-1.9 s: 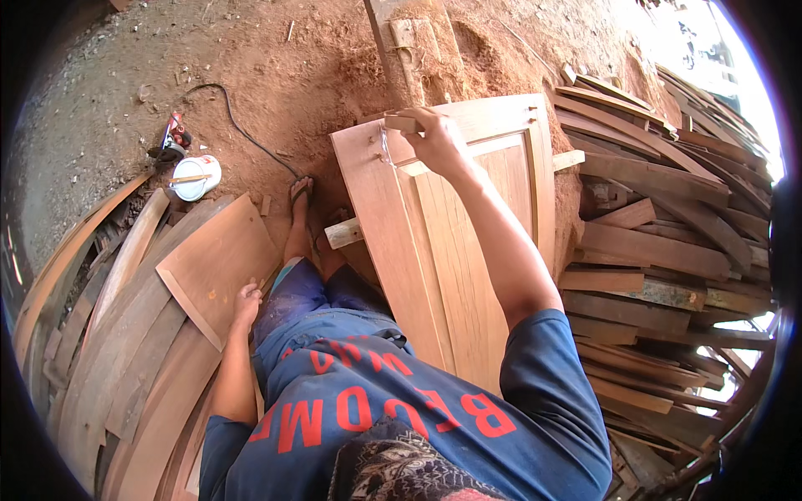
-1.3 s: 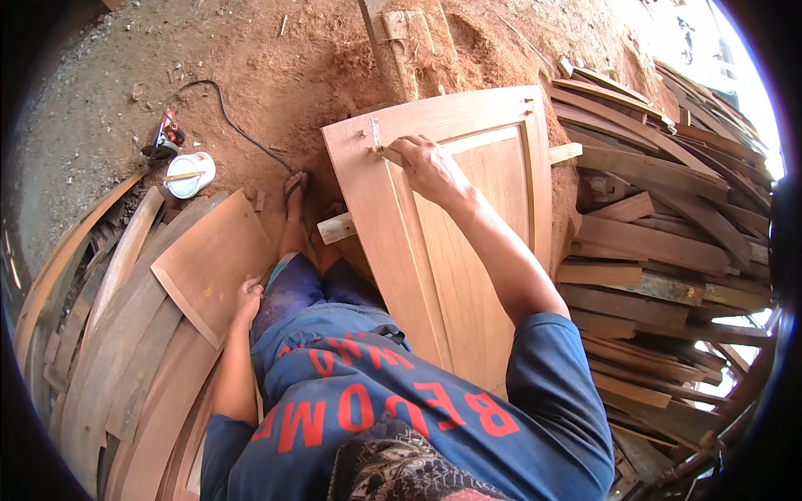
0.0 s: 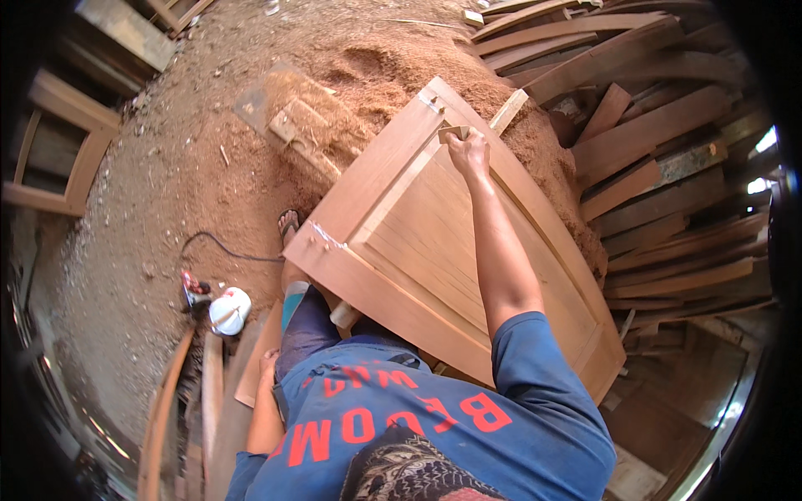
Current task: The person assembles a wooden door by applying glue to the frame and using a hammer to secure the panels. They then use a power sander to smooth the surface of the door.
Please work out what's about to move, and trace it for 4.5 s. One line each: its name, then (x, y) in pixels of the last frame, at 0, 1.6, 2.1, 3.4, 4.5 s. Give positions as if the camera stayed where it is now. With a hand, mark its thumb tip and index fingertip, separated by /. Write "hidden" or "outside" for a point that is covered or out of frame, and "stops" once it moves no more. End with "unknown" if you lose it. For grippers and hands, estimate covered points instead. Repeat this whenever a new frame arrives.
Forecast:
small flat wooden block: (454, 133) (447, 123) (435, 115) (441, 116) (474, 375)
left hand: (277, 349)/(279, 347) (213, 252)/(217, 251) (216, 250)/(219, 249) (216, 266)/(220, 266) (484, 373)/(485, 363)
right hand: (449, 133)/(457, 137) (441, 122)/(450, 131) (430, 113)/(439, 122) (432, 114)/(442, 122) (499, 396)/(522, 387)

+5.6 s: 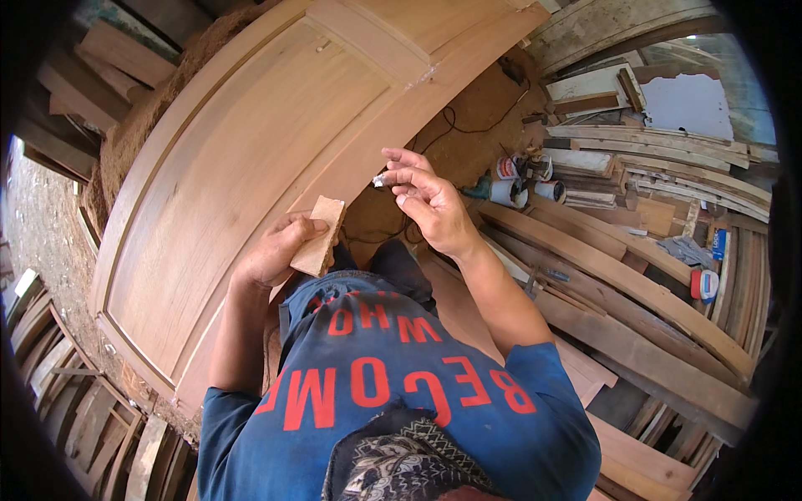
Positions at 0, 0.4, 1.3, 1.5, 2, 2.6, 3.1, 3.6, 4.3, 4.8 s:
small flat wooden block: (318, 235) (325, 199) (394, 187) (398, 188) (407, 198) (402, 189) (396, 189) (383, 187) (396, 170) (395, 171)
left hand: (319, 220)/(329, 233) (326, 187)/(333, 195) (391, 181)/(402, 186) (395, 182)/(405, 186) (401, 192)/(411, 194) (397, 185)/(408, 187) (392, 185)/(401, 188) (386, 183)/(385, 184) (401, 167)/(397, 168) (400, 168)/(397, 167)
right hand: (404, 198)/(383, 184) (450, 116)/(430, 102) (417, 88)/(405, 92) (417, 90)/(404, 93) (418, 82)/(405, 89) (422, 91)/(410, 94) (425, 88)/(411, 93) (439, 87)/(424, 82) (446, 85)/(430, 76) (449, 83)/(433, 78)

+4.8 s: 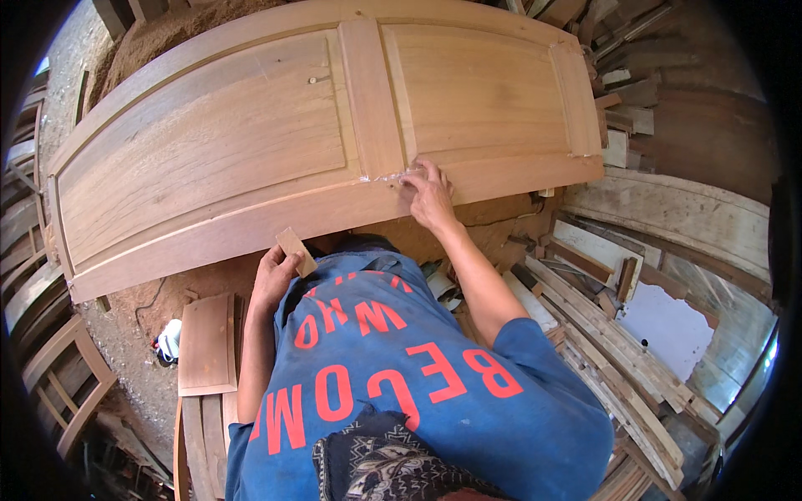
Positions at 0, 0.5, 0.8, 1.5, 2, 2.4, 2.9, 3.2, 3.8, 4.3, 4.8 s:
small flat wooden block: (296, 252) (300, 251) (316, 242) (254, 237) (177, 336) (144, 351) (121, 345) (113, 341) (133, 326) (135, 339) (120, 295)
left hand: (299, 254)/(302, 247) (301, 255)/(303, 249) (312, 250)/(310, 244) (227, 267)/(227, 259) (167, 347)/(170, 344) (143, 354)/(146, 351) (115, 350)/(119, 345) (104, 348)/(108, 343) (127, 333)/(133, 333) (135, 339)/(139, 339) (102, 315)/(106, 305)
right hand: (420, 192)/(409, 176) (397, 197)/(397, 174) (387, 205)/(387, 174) (277, 244)/(263, 228) (120, 280)/(110, 274) (92, 271)/(85, 262) (89, 271)/(86, 264) (90, 265)/(86, 261) (89, 276)/(86, 272) (118, 301)/(120, 298) (103, 322)/(108, 313)

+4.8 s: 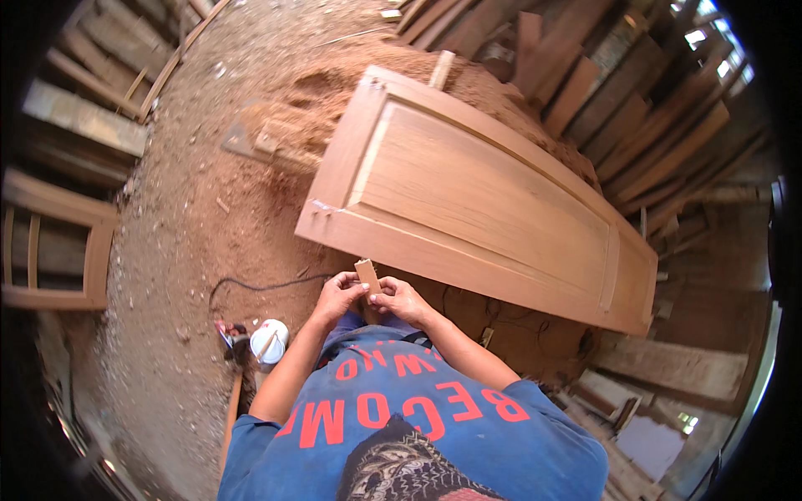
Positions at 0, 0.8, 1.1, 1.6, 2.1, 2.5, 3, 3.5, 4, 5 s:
small flat wooden block: (368, 278) (513, 285) (531, 103) hidden hidden hidden hidden hidden hidden hidden
left hand: (366, 286)/(362, 278) (420, 328)/(411, 321) (438, 326)/(429, 321) (451, 315)/(445, 313) (464, 316)/(454, 311) (511, 334)/(506, 322) (579, 354)/(572, 344) (626, 353)/(626, 349) (628, 333)/(639, 322) (636, 321)/(644, 312)
right hand: (372, 297)/(371, 289) (532, 298)/(529, 288) (471, 377)/(468, 373) (513, 386)/(508, 381) (461, 392)/(450, 387) (498, 406)/(491, 403) (505, 396)/(503, 390) (547, 395)/(544, 393) (566, 384)/(561, 384) (552, 375)/(546, 378)

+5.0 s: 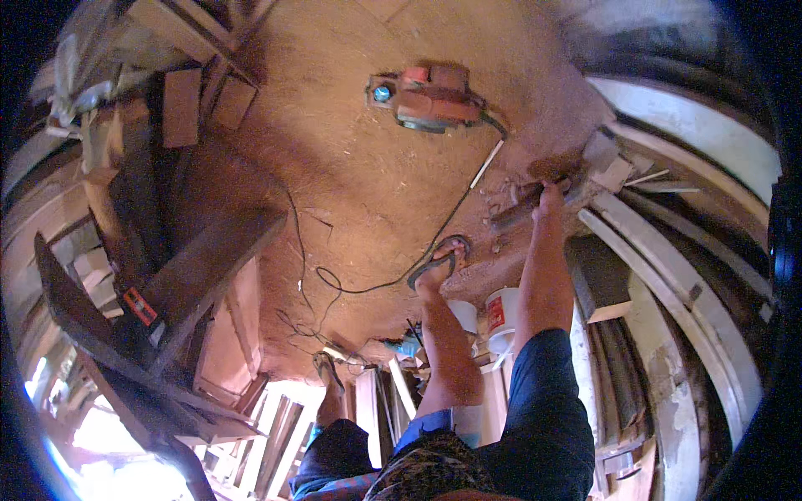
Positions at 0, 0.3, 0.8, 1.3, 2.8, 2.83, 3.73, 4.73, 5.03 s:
wide-bladed chisel: (516, 208) (518, 229) (290, 485) (181, 487) (147, 393) (150, 388) (149, 399) (217, 422) (213, 422)
hatchet with wooden handle: (533, 208) (523, 271) outside outside outside outside outside (104, 385) (103, 373)
left hand: (155, 401)/(127, 392) (172, 416)/(141, 402) outside outside (132, 426)/(115, 408) (138, 425)/(120, 407) (133, 424)/(122, 415) (192, 424)/(173, 404) (188, 426)/(170, 403)
right hand: (548, 178)/(551, 183) (526, 228)/(518, 224) outside/(251, 485) outside/(210, 498) (143, 485)/(135, 482) (164, 480)/(156, 473) (123, 485)/(102, 474) (118, 381)/(108, 355) (111, 363)/(101, 349)

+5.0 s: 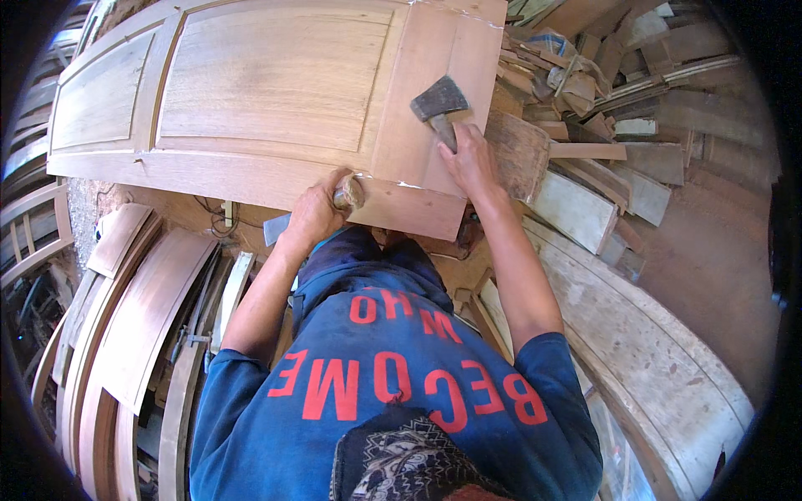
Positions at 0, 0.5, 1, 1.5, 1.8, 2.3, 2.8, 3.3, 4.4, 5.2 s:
wide-bladed chisel: (313, 212) (298, 211) (292, 218) (275, 226) (275, 234) (270, 232) (447, 72) (520, 45) (487, 26) (334, 98)
hatchet with wooden handle: (452, 144) (458, 146) (458, 146) (458, 146) (458, 146) (458, 146) (454, 175) (545, 218) (598, 149) (506, 185)
left hand: (344, 209)/(347, 170) (315, 217)/(321, 181) (306, 221)/(311, 188) (298, 223)/(293, 173) (297, 233)/(290, 178) (299, 228)/(302, 190) (474, 100)/(492, 83) (536, 71)/(549, 66) (510, 49)/(520, 43) (368, 103)/(369, 94)
right hand: (446, 145)/(454, 128) (374, 171)/(352, 166) (387, 179)/(361, 173) (396, 176)/(378, 173) (391, 181)/(376, 172) (407, 190)/(395, 170) (439, 171)/(451, 158) (547, 208)/(539, 191) (599, 123)/(608, 126) (496, 155)/(503, 157)

